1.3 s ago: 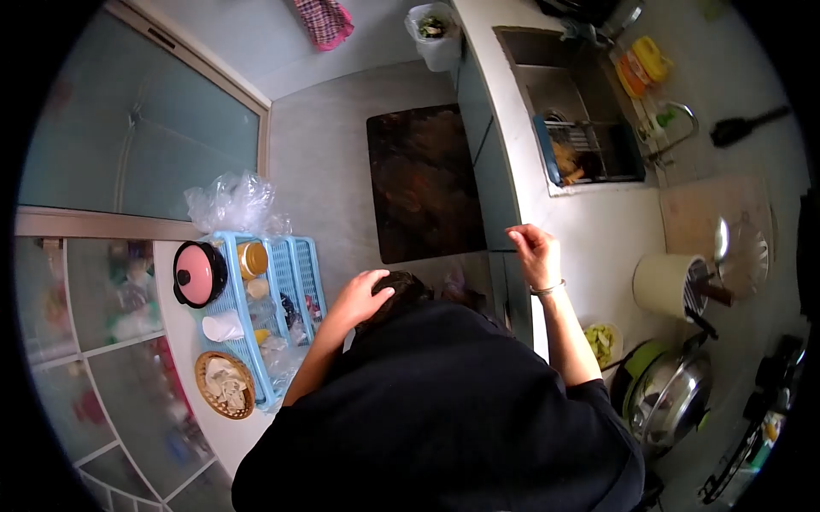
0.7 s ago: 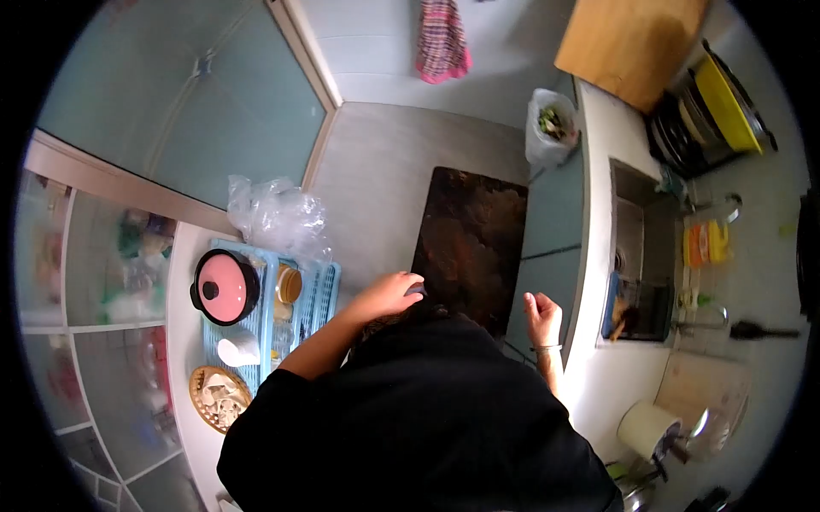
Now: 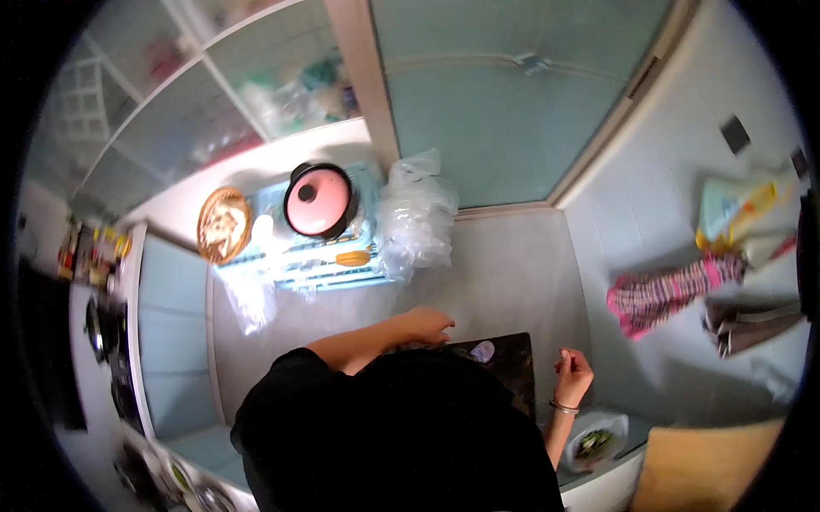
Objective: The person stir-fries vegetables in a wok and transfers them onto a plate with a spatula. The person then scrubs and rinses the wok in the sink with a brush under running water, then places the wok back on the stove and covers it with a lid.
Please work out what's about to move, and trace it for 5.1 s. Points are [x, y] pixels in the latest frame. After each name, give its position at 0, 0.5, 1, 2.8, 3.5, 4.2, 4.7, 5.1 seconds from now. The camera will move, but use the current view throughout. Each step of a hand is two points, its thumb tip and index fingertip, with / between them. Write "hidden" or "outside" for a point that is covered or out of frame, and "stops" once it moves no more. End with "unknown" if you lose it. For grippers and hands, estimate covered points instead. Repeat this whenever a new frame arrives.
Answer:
left hand: [447, 341]/[452, 327] [446, 351]/[441, 335] [288, 400]/[281, 388] unknown
right hand: [565, 352]/[561, 354] [531, 298]/[527, 292] [293, 355]/[278, 340] unknown

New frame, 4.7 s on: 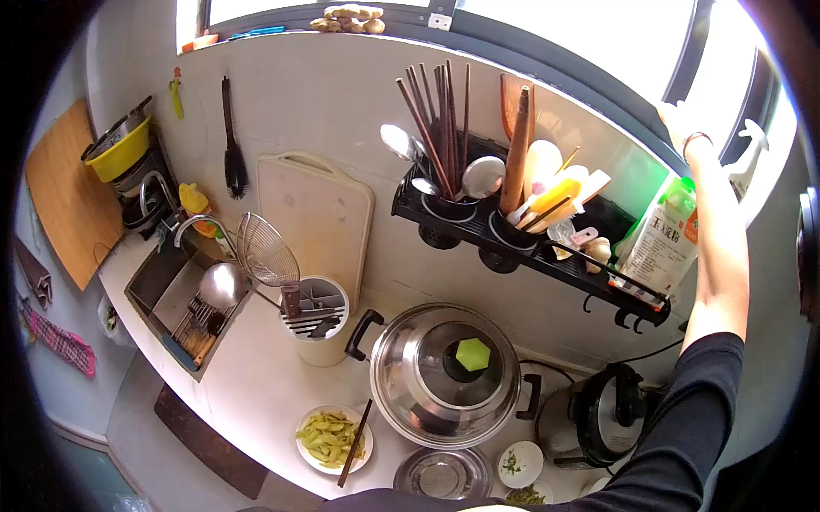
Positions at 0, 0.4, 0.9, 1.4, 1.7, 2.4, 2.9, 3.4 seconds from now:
sliding window pane with dark frame: [583, 36] [610, 34] hidden hidden hidden hidden hidden hidden
right hand: [664, 114]/[662, 105] [691, 131]/[692, 128] [759, 294]/[776, 275] unknown

